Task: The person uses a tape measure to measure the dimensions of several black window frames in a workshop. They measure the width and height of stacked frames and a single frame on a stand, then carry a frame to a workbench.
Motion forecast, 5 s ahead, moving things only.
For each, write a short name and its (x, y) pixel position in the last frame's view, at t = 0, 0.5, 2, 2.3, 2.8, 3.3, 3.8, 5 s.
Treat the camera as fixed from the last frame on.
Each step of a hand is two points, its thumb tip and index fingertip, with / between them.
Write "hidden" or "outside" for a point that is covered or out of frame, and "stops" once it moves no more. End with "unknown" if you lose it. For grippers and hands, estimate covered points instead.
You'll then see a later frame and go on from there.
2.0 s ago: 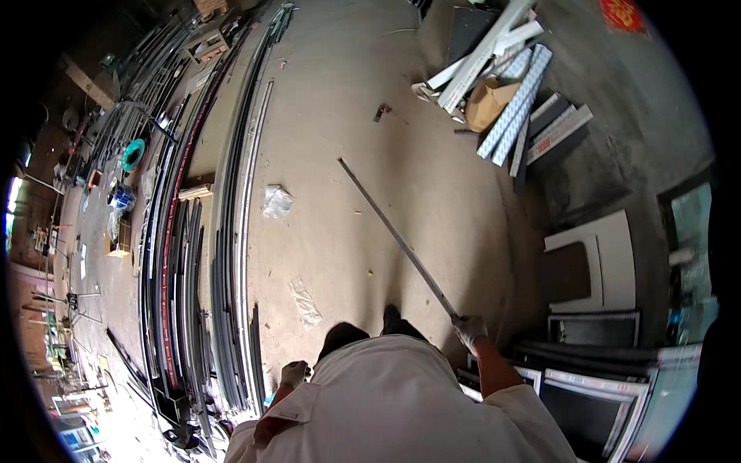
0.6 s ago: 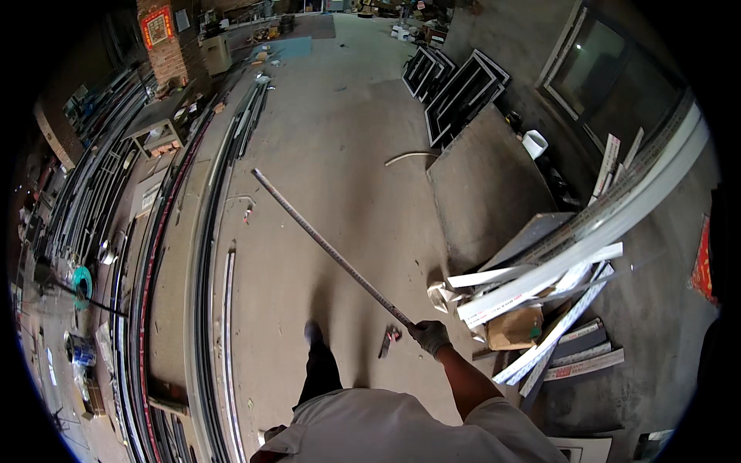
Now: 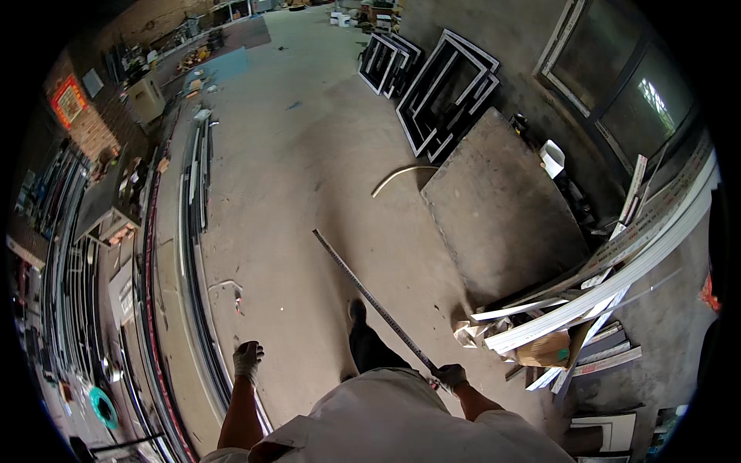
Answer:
steel tape measure: (439, 374) (386, 212) (358, 78) (352, 82) (350, 68) (354, 61) (329, 65) (327, 69)
left hand: (256, 344)/(259, 345) (268, 302)/(271, 308) (281, 96)/(282, 99) (281, 72)/(281, 75) (303, 58)/(302, 61) (320, 51)/(317, 54) (325, 57)/(322, 58) (327, 61)/(323, 63)
right hand: (429, 369)/(435, 379) (380, 210)/(388, 219) (354, 76)/(359, 82) (349, 80)/(352, 85) (349, 65)/(350, 70) (351, 59)/(352, 62) (330, 63)/(328, 68) (327, 67)/(325, 71)

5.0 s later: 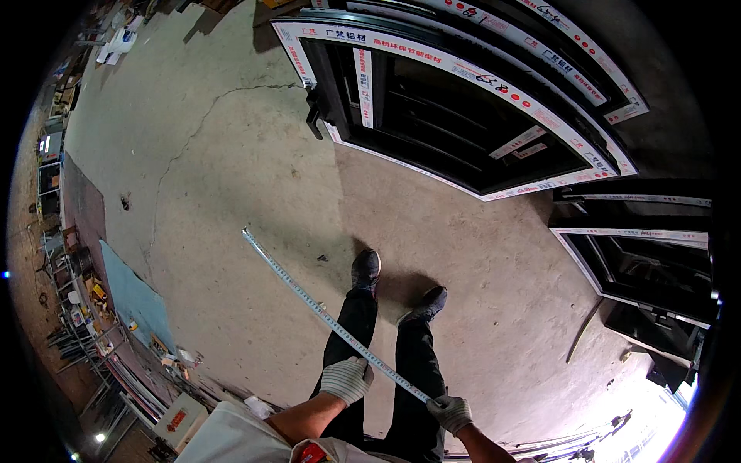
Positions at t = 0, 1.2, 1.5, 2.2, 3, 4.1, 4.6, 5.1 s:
steel tape measure: (433, 404) (424, 406) (420, 407) (425, 407) (426, 410) (418, 410) (422, 408) (432, 407)
smaller black window frame: (434, 113) (434, 113) (434, 113) (434, 113) (434, 113) (434, 113) (432, 124) (402, 197)
left hand: (369, 368)/(361, 367) (365, 363)/(356, 360) (367, 362)/(357, 357) (368, 362)/(359, 356) (363, 364)/(356, 361) (423, 185)/(439, 152) (453, 103)/(468, 60) (416, 222)/(447, 184)
right hand: (426, 402)/(432, 407) (419, 406)/(422, 408) (416, 407)/(418, 410) (419, 408)/(421, 412) (421, 410)/(424, 412) (417, 408)/(415, 413) (419, 406)/(421, 410) (424, 404)/(428, 409)

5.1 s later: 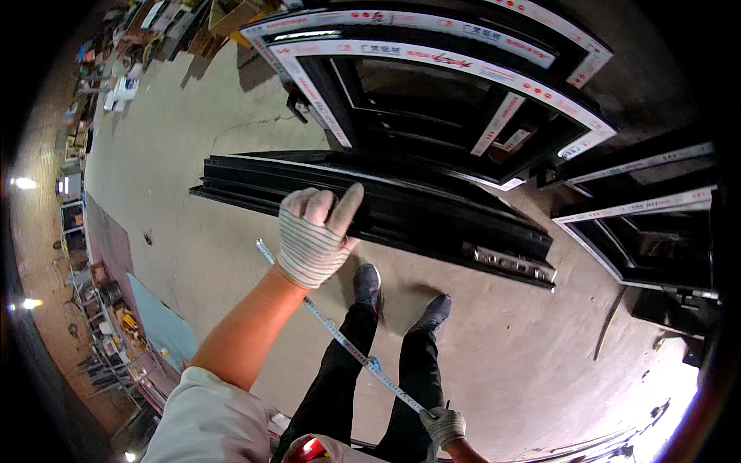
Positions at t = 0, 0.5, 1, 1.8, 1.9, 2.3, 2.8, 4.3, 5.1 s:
steel tape measure: (431, 416) (438, 412) (444, 410) (453, 407) (453, 408) (453, 409) (455, 402) (458, 409) (446, 401)
smaller black window frame: (376, 208) (377, 219) (370, 221) (348, 216) (347, 213) (344, 205) (343, 207) (390, 208) (398, 203)
left hand: (353, 228)/(361, 187) (352, 255)/(362, 233) (359, 245)/(365, 235) (367, 245)/(371, 227) (365, 244)/(370, 225) (366, 240)/(370, 224) (374, 243)/(373, 235) (357, 288)/(365, 245) (426, 61)/(431, 81)
right hand: (421, 413)/(428, 418) (428, 410)/(437, 414) (434, 409)/(445, 413) (440, 407)/(451, 409) (440, 407)/(451, 408) (440, 407)/(451, 410) (441, 402)/(453, 404) (450, 404)/(459, 411) (440, 395)/(449, 408)

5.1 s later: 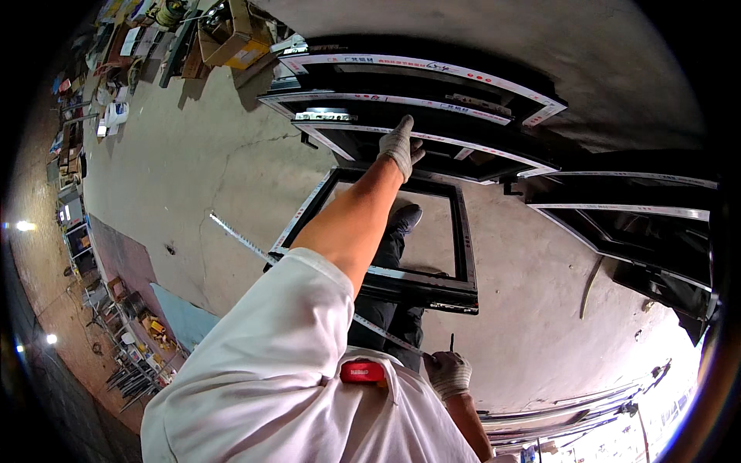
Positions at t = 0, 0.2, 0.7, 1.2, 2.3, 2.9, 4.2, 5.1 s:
steel tape measure: (432, 360) (434, 362) (424, 370) (427, 381) (442, 387) (437, 391) (413, 457) (472, 462)
black window frame with handle: (417, 150) (420, 153) (428, 163) (439, 161) hidden outside outside outside
left hand: (405, 115)/(411, 128) (407, 122)/(411, 127) (407, 144)/(415, 137) (412, 159)/(422, 144) unknown
right hand: (427, 356)/(434, 364) (428, 360)/(435, 367) (419, 367)/(425, 372) (421, 378)/(425, 381) (437, 387)/(443, 385) (434, 390)/(438, 391) (414, 457)/(410, 455) (477, 461)/(472, 459)

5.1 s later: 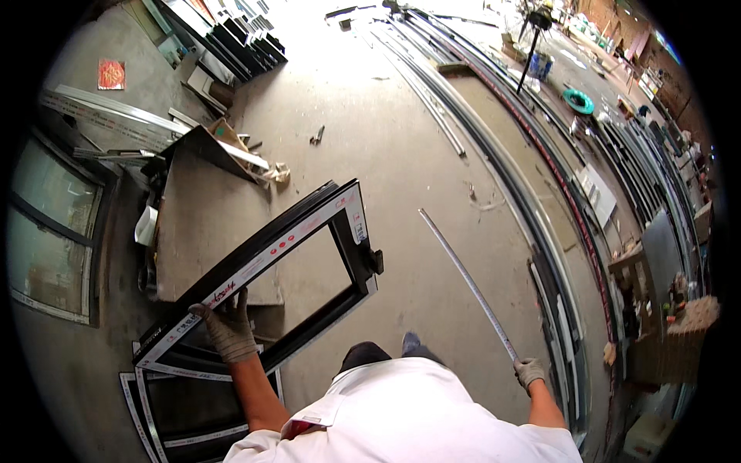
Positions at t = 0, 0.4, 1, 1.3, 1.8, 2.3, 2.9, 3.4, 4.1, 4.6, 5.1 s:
steel tape measure: (519, 365) (488, 237) (470, 164) (436, 81) (406, 61) (385, 47) (359, 25) (354, 17) (346, 6) (343, 4) outside
black window frame with handle: (278, 287) (317, 185) (315, 94) (309, 61) (309, 45) (301, 26) (303, 16) (302, 5) (302, 0) stops
left hand: (193, 312)/(205, 290) (241, 190)/(255, 184) (277, 90)/(284, 93) (277, 57)/(282, 63) (285, 43)/(288, 48) (285, 22)/(286, 27) (287, 14)/(289, 17) (290, 3)/(291, 5) outside/(293, 1) stops
right hand: (512, 361)/(513, 370) (485, 237)/(487, 244) (465, 160)/(467, 166) (430, 80)/(433, 86) (401, 60)/(403, 64) (385, 44)/(387, 47) (357, 26)/(357, 26) (353, 17)/(353, 18) (343, 6)/(346, 8) (340, 4)/(342, 6) outside/(333, 0)

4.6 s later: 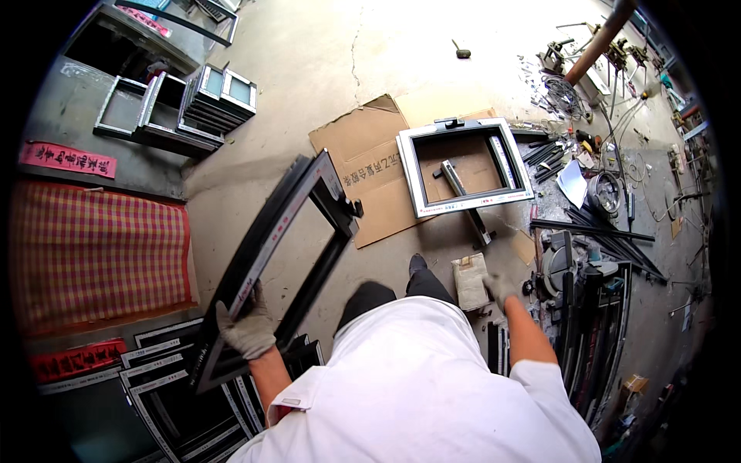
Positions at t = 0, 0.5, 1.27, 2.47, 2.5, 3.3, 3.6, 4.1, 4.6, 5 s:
steel tape measure: (493, 287) (459, 179) (440, 52) (495, 17) (497, 11) outside outside outside outside (590, 9)
black window frame with handle: (286, 266) (275, 127) outside outside outside outside outside outside outside outside
left hand: (217, 304)/(225, 284) (219, 137)/(231, 130) outside outside outside outside outside outside outside outside
right hand: (484, 278)/(486, 280) (449, 166)/(454, 173) (433, 45)/(438, 53) (491, 14)/(492, 17) (491, 7)/(493, 11) outside outside outside outside (593, 10)/(592, 12)

